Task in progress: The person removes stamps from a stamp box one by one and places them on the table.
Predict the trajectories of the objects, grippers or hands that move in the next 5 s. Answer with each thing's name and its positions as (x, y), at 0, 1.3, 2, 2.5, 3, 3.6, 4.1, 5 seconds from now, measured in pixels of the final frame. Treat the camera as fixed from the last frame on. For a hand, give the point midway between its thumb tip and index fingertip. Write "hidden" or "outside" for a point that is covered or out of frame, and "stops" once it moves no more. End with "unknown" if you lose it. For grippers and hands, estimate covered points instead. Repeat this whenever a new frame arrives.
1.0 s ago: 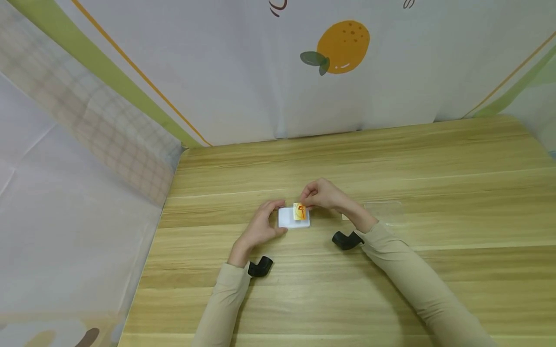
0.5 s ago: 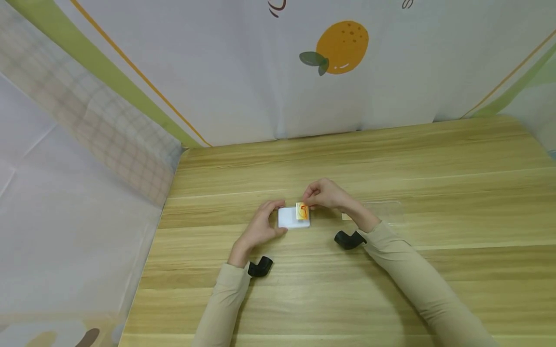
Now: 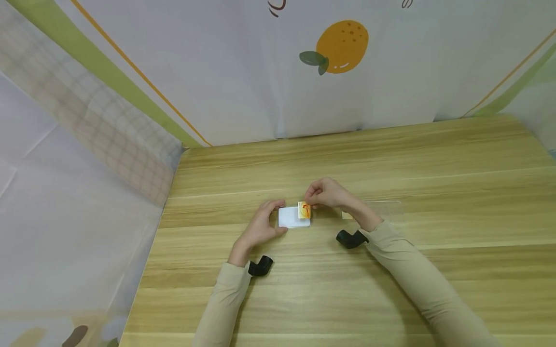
yellow and orange stamp: (304, 210) (310, 210) (313, 209) (316, 209) (318, 208) (320, 208) stops
right hand: (303, 203) (309, 202) (312, 202) (315, 201) (317, 200) (320, 200) stops

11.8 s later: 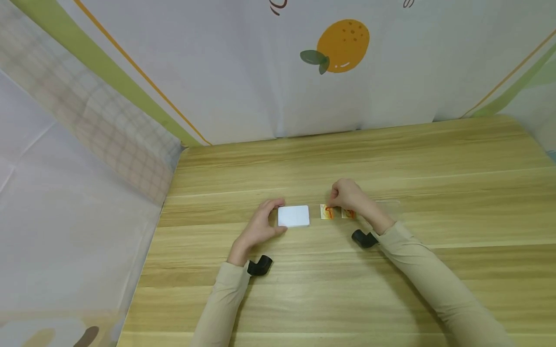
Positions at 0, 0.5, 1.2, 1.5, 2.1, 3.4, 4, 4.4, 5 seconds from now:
left hand: (281, 216) (281, 216) (281, 216) (281, 216) (282, 215) (287, 211) (292, 210) (297, 209) (306, 207)
right hand: (327, 205) (327, 205) (327, 205) (326, 206) (324, 203) (331, 205) (339, 206) (347, 205) (356, 203)

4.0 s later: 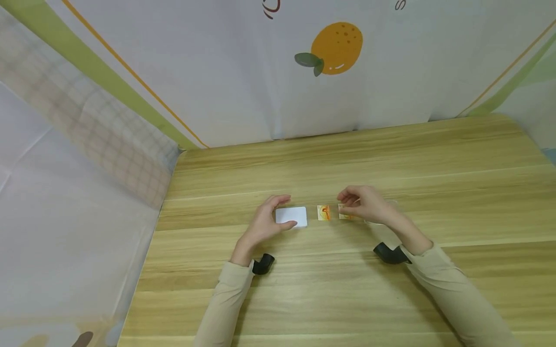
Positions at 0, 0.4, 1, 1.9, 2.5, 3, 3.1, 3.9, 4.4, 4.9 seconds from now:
left hand: (289, 211) (294, 210) (303, 208) (322, 208) (341, 208) (359, 210) stops
right hand: (336, 207) (343, 206) (353, 204) (372, 203) (385, 204) (390, 206) (391, 206) (391, 209) stops

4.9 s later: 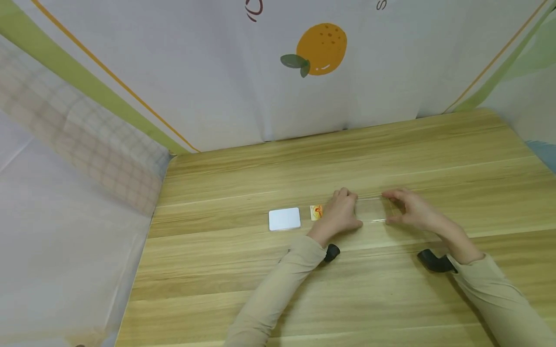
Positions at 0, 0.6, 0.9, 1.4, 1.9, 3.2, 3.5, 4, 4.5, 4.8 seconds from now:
clear plastic box lid: (373, 210) (373, 210) (373, 210) (374, 210) (373, 206) (367, 203) (365, 203) (360, 202) (354, 202) (351, 202)
left hand: (355, 210) (356, 211) (356, 212) (358, 211) (358, 207) (351, 205) (348, 204) (344, 204) (339, 204) (336, 204)
right hand: (382, 209) (381, 209) (381, 209) (382, 211) (384, 207) (379, 204) (376, 202) (372, 202) (366, 202) (362, 203)

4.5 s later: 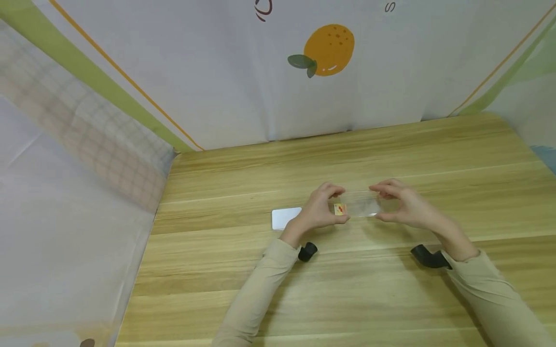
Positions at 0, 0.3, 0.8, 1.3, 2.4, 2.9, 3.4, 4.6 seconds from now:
clear plastic box lid: (358, 203) (355, 203) (349, 204) (343, 204) (327, 206) (319, 208) (311, 209) (294, 214)
left hand: (343, 205) (339, 205) (334, 205) (328, 206) (311, 209) (303, 211) (296, 212) (279, 219)
right hand: (370, 203) (366, 204) (359, 203) (355, 203) (336, 205) (329, 206) (322, 208) (304, 214)

